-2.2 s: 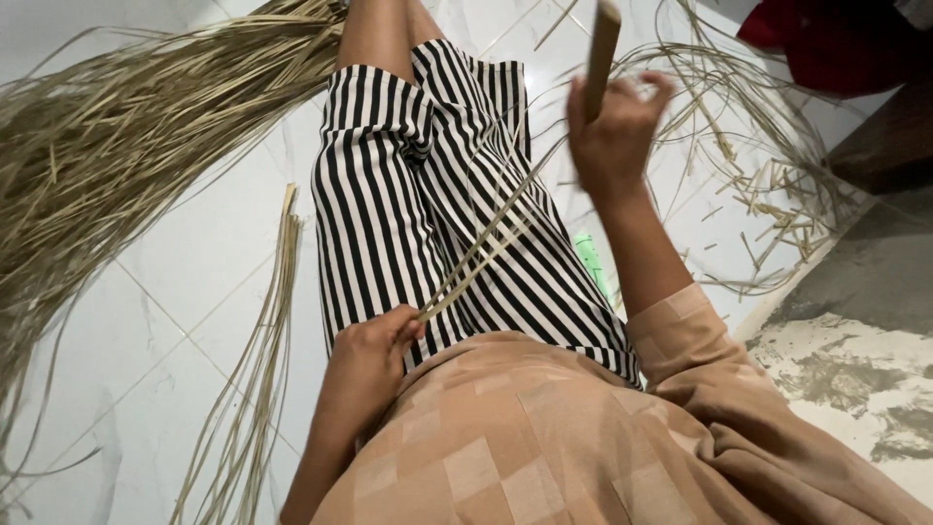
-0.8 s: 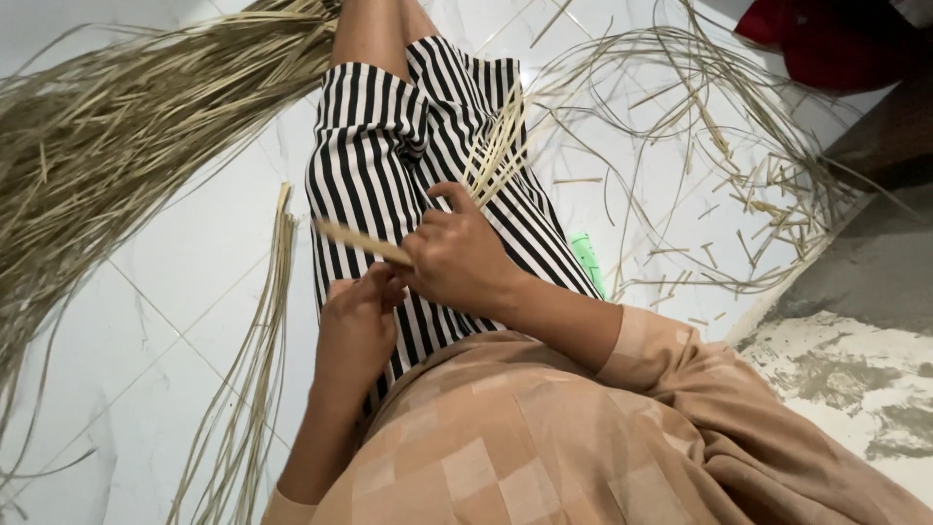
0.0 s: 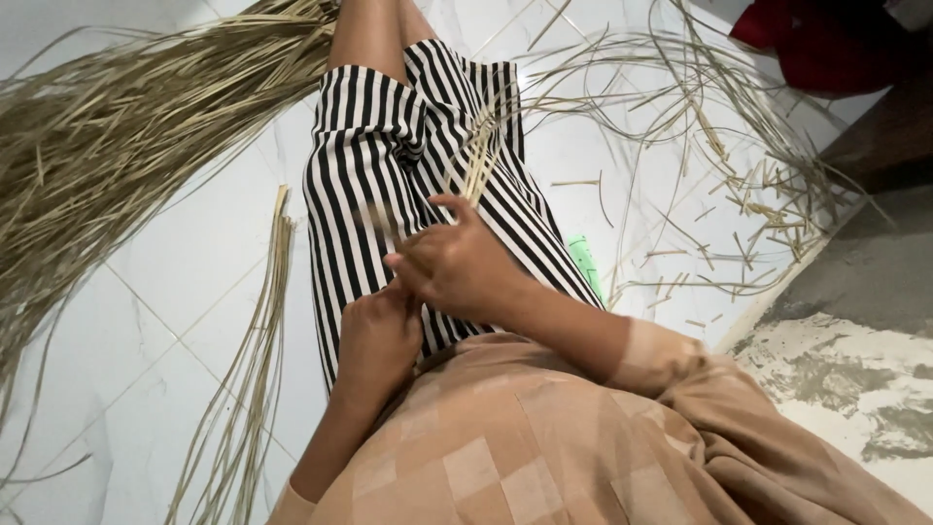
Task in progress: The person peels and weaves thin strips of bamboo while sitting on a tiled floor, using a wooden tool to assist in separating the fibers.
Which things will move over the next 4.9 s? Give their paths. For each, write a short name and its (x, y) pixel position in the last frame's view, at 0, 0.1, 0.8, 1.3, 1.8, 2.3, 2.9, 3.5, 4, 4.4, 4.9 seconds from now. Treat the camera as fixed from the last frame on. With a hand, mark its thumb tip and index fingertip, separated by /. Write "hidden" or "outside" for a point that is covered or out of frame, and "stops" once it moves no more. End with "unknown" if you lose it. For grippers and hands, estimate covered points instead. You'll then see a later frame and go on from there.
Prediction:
flat wooden stick tool: (397, 241) (411, 256) (403, 273) (556, 107) (485, 156) (478, 115) (370, 256) (428, 163) (483, 97) (411, 164) (467, 111)
small bunch of thin bamboo strips: (478, 168) (479, 163) (481, 175) (510, 181) (453, 184) (467, 221) (478, 173) (479, 166) (479, 217) (484, 171) (468, 233)
left hand: (419, 291)/(418, 300) (416, 292)/(421, 296) (415, 314)/(420, 322) (417, 315)/(425, 328) (399, 289)/(401, 303) (413, 312)/(424, 323) (411, 311)/(412, 330) (403, 322)/(400, 343) (402, 329)/(410, 348) (397, 326)/(408, 341) (391, 338)/(398, 363)
right hand: (394, 263)/(407, 274) (397, 250)/(415, 262) (395, 284)/(421, 292) (535, 97)/(536, 136) (434, 211)/(443, 210) (446, 146)/(465, 168) (387, 273)/(410, 275) (436, 208)/(466, 214) (462, 134)/(483, 144) (431, 213)/(441, 231) (463, 158)/(468, 158)

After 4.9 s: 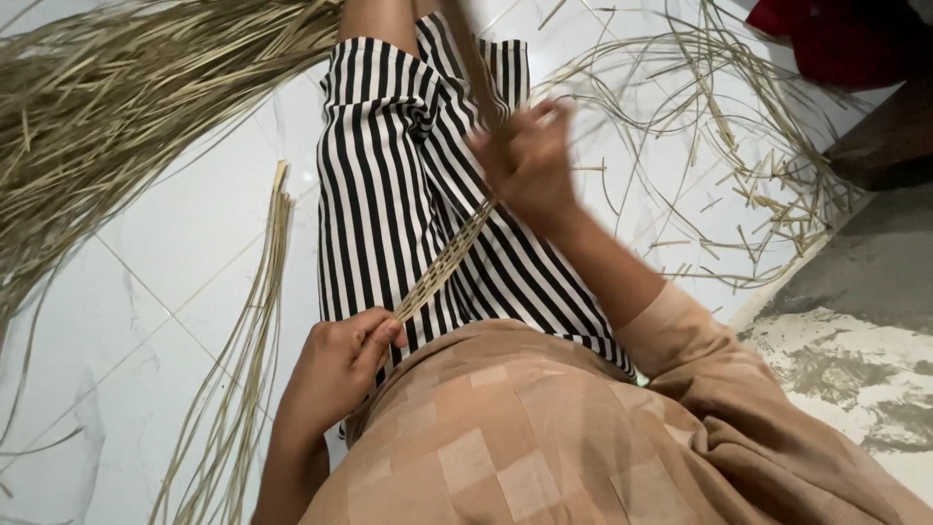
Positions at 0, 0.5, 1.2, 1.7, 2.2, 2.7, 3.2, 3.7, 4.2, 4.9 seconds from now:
flat wooden stick tool: (481, 90) (327, 262) (605, 38) (385, 183) (631, 41) (336, 209) (617, 46) (387, 158) (690, 25) (287, 292)
small bunch of thin bamboo strips: (478, 219) (474, 171) (479, 188) (478, 163) (476, 197) (468, 165) (495, 194) (442, 252) (499, 214) (470, 198)
left hand: (396, 324)/(402, 350) (399, 314)/(401, 327) (361, 342)/(372, 364) (383, 323)/(384, 345) (356, 336)/(363, 354) (374, 326)/(378, 346) (374, 331)/(370, 350) (385, 327)/(386, 347) (345, 355)/(344, 378) (362, 338)/(364, 350)
right hand: (475, 139)/(480, 140) (373, 291)/(382, 285) (561, 46)/(554, 68) (406, 207)/(421, 212) (602, 44)/(594, 74) (379, 251)/(383, 251) (582, 55)/(572, 86) (414, 206)/(430, 221) (666, 2)/(664, 31) (354, 306)/(353, 297)

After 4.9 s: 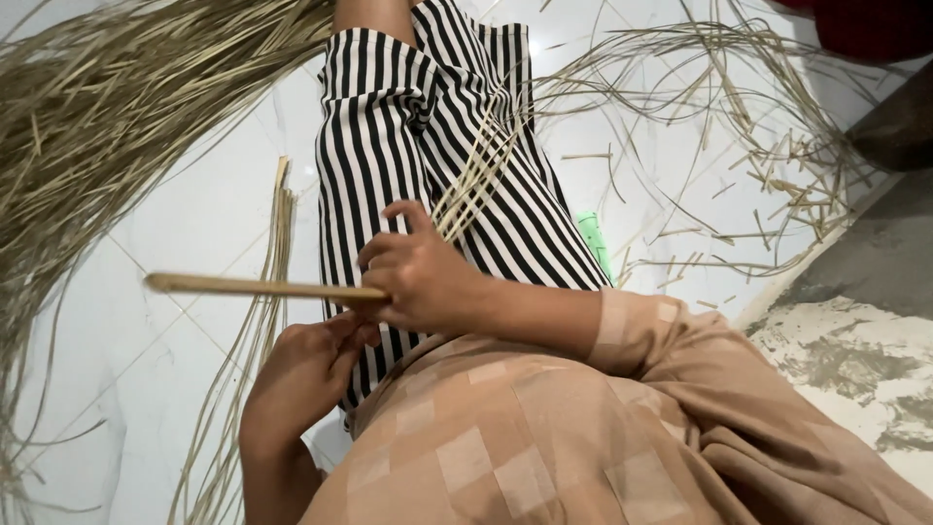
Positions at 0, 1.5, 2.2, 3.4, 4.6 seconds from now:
flat wooden stick tool: (284, 290) (340, 202) outside outside (279, 204)
small bunch of thin bamboo strips: (469, 190) (461, 151) (458, 198) (440, 170) (431, 155)
left hand: (364, 334)/(367, 345) (353, 326)/(356, 346) (315, 353)/(324, 380) (298, 296)/(311, 324) (339, 286)/(353, 296)
right hand: (352, 303)/(352, 294) (369, 235)/(390, 237) (629, 1)/(627, 42) (544, 19)/(542, 63) (306, 249)/(335, 246)

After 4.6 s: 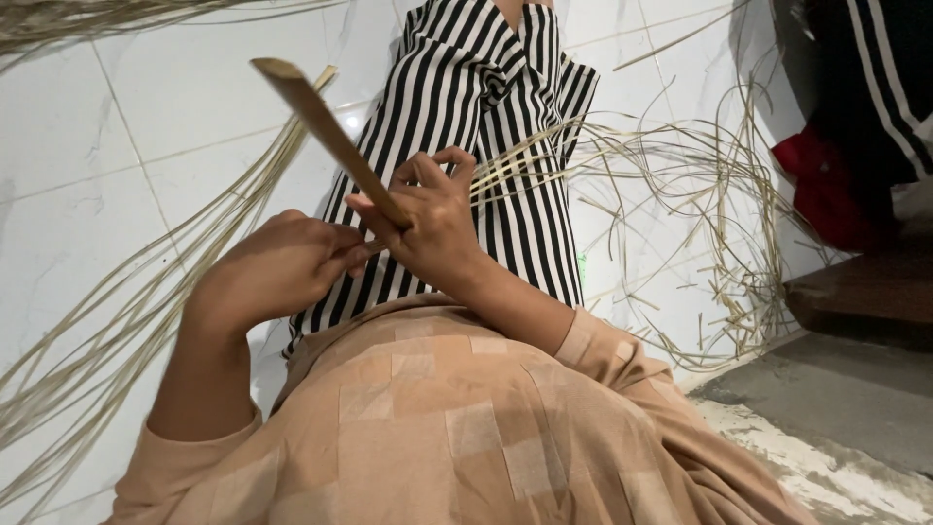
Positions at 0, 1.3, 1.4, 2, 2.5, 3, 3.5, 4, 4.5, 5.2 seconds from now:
flat wooden stick tool: (343, 149) (391, 119) (394, 116) (454, 86) (635, 65) (828, 95) (888, 78) (706, 83) (404, 158) (502, 104)
small bunch of thin bamboo strips: (503, 175) (517, 168) (517, 168) (534, 161) (497, 193) (501, 205) (470, 190) (470, 154) (463, 152) (454, 195)
left hand: (351, 253)/(356, 268) (339, 255)/(326, 290) (336, 254)/(323, 290) (323, 259)/(314, 293) (284, 271)/(277, 303) (259, 271)/(255, 299) (204, 235)/(207, 272) (272, 242)/(278, 269) (333, 253)/(337, 294) (347, 278)/(342, 319)
right hand: (351, 205)/(371, 214) (380, 170)/(410, 204) (384, 170)/(415, 205) (433, 151)/(442, 173) (580, 110)/(579, 134) (761, 124)/(740, 161) (846, 92)/(818, 129) (611, 163)/(592, 146) (362, 219)/(388, 240) (464, 150)/(487, 174)

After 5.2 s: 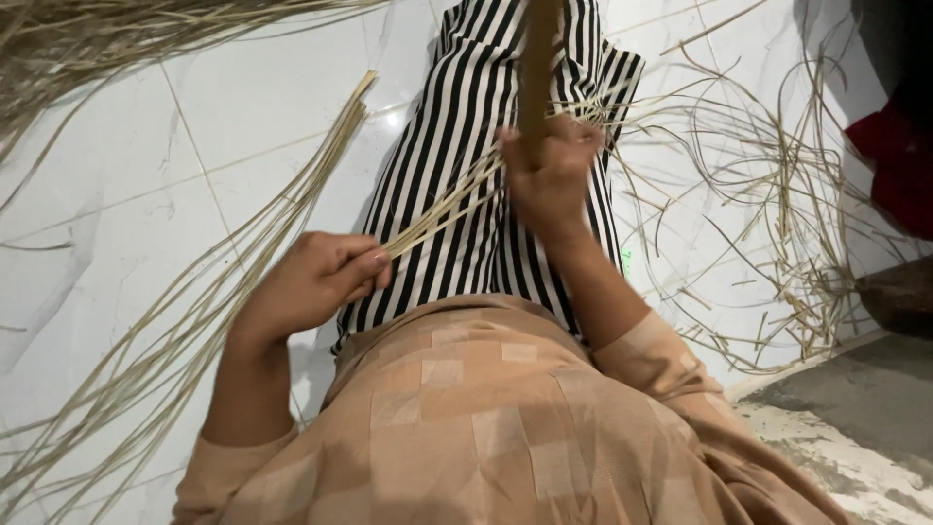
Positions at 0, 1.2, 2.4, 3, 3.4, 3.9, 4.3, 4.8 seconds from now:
flat wooden stick tool: (536, 80) (388, 185) (503, 128) (327, 235) (421, 152) (766, 129) (565, 116) (338, 227)
small bunch of thin bamboo strips: (488, 175) (532, 171) (482, 198) (508, 148) (530, 144) (515, 178) (512, 205) (530, 179)
left hand: (387, 258)/(382, 297) (355, 284)/(335, 324) (315, 292)/(307, 327) (344, 274)/(331, 315) (355, 277)/(348, 321) (354, 294)/(340, 331) (356, 309)/(346, 340) (355, 309)/(345, 341)
right hand: (498, 130)/(523, 153) (404, 230)/(424, 240) (514, 189)/(505, 194) (366, 266)/(373, 254) (420, 202)/(439, 219) (734, 135)/(717, 168) (558, 166)/(550, 177) (395, 223)/(395, 228)

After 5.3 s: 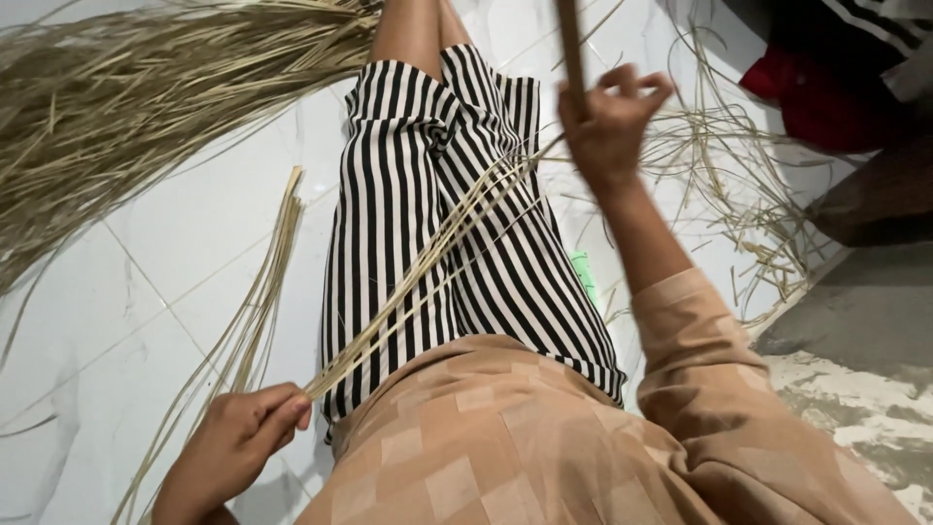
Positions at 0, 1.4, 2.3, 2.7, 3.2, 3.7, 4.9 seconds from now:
flat wooden stick tool: (573, 58) (630, 67) (367, 144) (511, 84) (596, 80) (719, 64) hidden
small bunch of thin bamboo strips: (452, 230) (413, 256) (388, 247) (421, 239) (434, 256) hidden (372, 266)
left hand: (303, 400)/(293, 438) (211, 424)/(209, 465) (199, 425)/(201, 460) (230, 402)/(228, 437) (224, 405)/(224, 437) unknown
right hand: (564, 77)/(567, 98) (620, 79)/(623, 99) (391, 188)/(402, 194) (503, 100)/(515, 131) (585, 96)/(598, 120) (716, 64)/(714, 97) (689, 58)/(683, 98)

